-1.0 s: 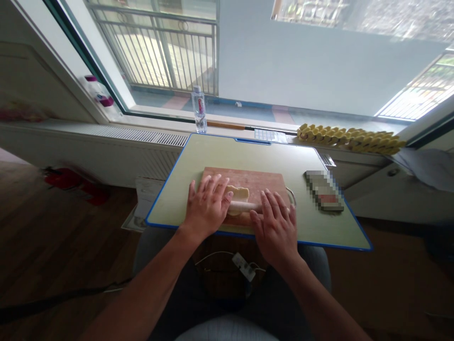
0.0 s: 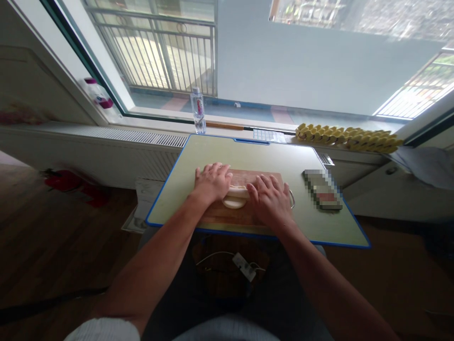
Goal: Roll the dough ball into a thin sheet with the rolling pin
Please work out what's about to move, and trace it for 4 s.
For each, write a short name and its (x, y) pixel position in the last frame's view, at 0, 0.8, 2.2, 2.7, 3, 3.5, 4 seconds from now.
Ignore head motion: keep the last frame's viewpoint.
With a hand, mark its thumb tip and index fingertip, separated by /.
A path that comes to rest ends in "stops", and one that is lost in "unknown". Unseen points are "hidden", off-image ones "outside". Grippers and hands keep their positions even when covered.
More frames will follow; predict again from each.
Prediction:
wooden rolling pin: (239, 191) (239, 184) (242, 206) (239, 193) (238, 188) (239, 183) (242, 199)
left hand: (230, 174)/(229, 166) (230, 164)/(228, 162) (228, 194)/(227, 179) (226, 179)/(227, 169) (227, 172)/(228, 165) (229, 167)/(228, 161) (231, 186)/(229, 175)
right hand: (251, 185)/(255, 178) (251, 174)/(254, 166) (251, 214)/(257, 195) (250, 189)/(255, 179) (249, 181)/(252, 174) (248, 174)/(251, 166) (253, 200)/(258, 185)

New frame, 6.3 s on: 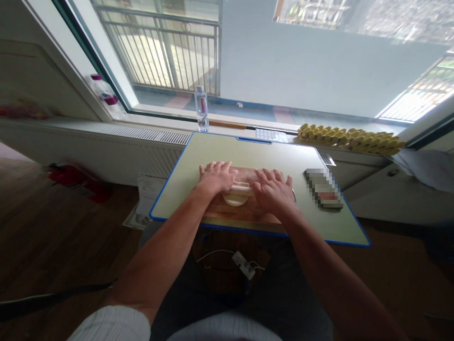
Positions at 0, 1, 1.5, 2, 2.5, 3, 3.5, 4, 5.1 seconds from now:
wooden rolling pin: (243, 189) (243, 188) (244, 191) (244, 200) (241, 191) (238, 182) (237, 179) (238, 181) (241, 183)
left hand: (237, 169)/(231, 162) (235, 169)/(233, 163) (235, 175)/(233, 168) (235, 186)/(228, 175) (233, 176)/(229, 169) (232, 165)/(228, 164) (229, 156)/(225, 158) (230, 163)/(228, 164) (236, 165)/(233, 163)
right hand: (256, 183)/(256, 170) (258, 182)/(259, 171) (258, 187)/(261, 177) (257, 199)/(263, 185) (252, 183)/(256, 178) (249, 171)/(250, 169) (248, 167)/(251, 161) (252, 175)/(251, 175) (252, 180)/(252, 179)

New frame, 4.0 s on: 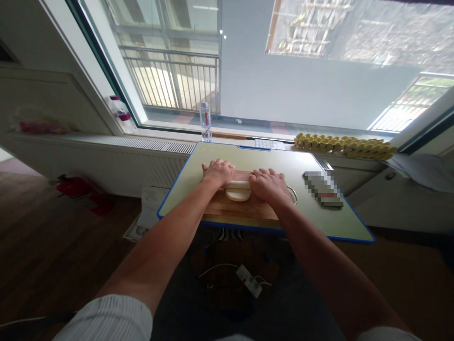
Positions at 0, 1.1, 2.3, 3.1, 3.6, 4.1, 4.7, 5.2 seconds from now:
wooden rolling pin: (241, 184) (244, 185) (244, 190) (243, 192) (240, 181) (242, 195) (244, 190) (242, 189)
left hand: (233, 167)/(231, 169) (238, 168)/(235, 168) (236, 177)/(233, 169) (235, 183)/(232, 173) (233, 168)/(230, 168) (229, 188)/(227, 176) (233, 179)/(236, 178) (237, 183)/(228, 187)
right hand: (254, 177)/(253, 178) (255, 180)/(254, 181) (253, 185)/(260, 177) (252, 188)/(260, 178) unknown

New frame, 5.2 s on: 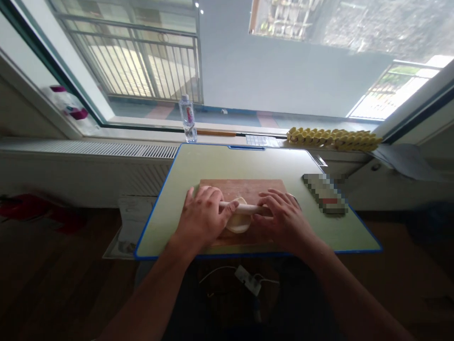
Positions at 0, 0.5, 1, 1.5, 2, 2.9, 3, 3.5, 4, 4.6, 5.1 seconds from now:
wooden rolling pin: (241, 207) (245, 217) (243, 213) (239, 202) (242, 220) (246, 218) (246, 215) (242, 205) (240, 203) (245, 226) (243, 208)
left hand: (234, 202)/(224, 207) (224, 201)/(224, 192) (225, 202)/(224, 190) (227, 190)/(226, 181) (234, 230)/(226, 209) (243, 216)/(226, 205) (245, 213)/(228, 201) (232, 196)/(226, 192) (233, 188)/(229, 178) (233, 212)/(230, 193) (235, 194)/(232, 181)
right hand: (254, 213)/(256, 208) (259, 220)/(256, 204) (256, 213)/(256, 198) (250, 195)/(248, 191) (256, 218)/(254, 199) (262, 223)/(256, 209) (264, 220)/(257, 209) (252, 199)/(250, 198) (252, 190)/(251, 184) (258, 224)/(261, 206) (255, 201)/(257, 190)

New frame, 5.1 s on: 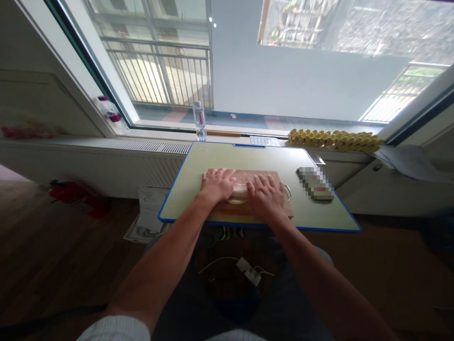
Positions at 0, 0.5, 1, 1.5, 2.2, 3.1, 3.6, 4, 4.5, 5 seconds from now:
wooden rolling pin: (241, 191) (242, 200) (240, 187) (241, 187) (241, 188) (243, 192) (242, 193) (240, 182) (241, 187) (245, 202)
left hand: (235, 178)/(233, 170) (233, 187)/(231, 176) (234, 171)/(231, 166) (234, 173)/(232, 168) (234, 174)/(233, 168) (236, 179)/(233, 172) (236, 179)/(233, 171) (234, 165)/(231, 164) (235, 174)/(232, 168) (233, 196)/(229, 181)
right hand: (250, 184)/(254, 178) (250, 194)/(255, 185) (250, 177)/(252, 174) (252, 184)/(250, 178) (251, 179)/(251, 175) (253, 187)/(254, 180) (252, 185)/(255, 178) (249, 171)/(251, 166) (252, 182)/(253, 178) (251, 210)/(258, 193)

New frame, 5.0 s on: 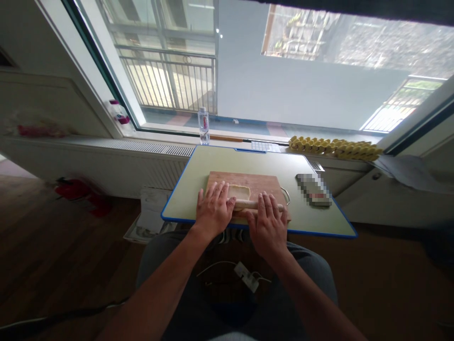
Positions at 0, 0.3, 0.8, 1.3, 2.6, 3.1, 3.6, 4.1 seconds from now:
wooden rolling pin: (244, 204) (245, 208) (244, 202) (240, 191) (242, 193) (242, 192) (241, 194) (241, 189)
left hand: (233, 198)/(230, 184) (233, 202)/(230, 185) (234, 193)/(231, 181) (234, 180)/(232, 175) (232, 180)/(233, 172) (233, 176)/(229, 173) (233, 179)/(230, 174) (232, 169)/(228, 169)
right hand: (250, 212)/(258, 196) (249, 220)/(258, 201) (247, 208)/(258, 191) (249, 187)/(257, 179) (246, 175)/(253, 170) (254, 179)/(259, 175) (257, 189)/(258, 182) (254, 178)/(254, 170)

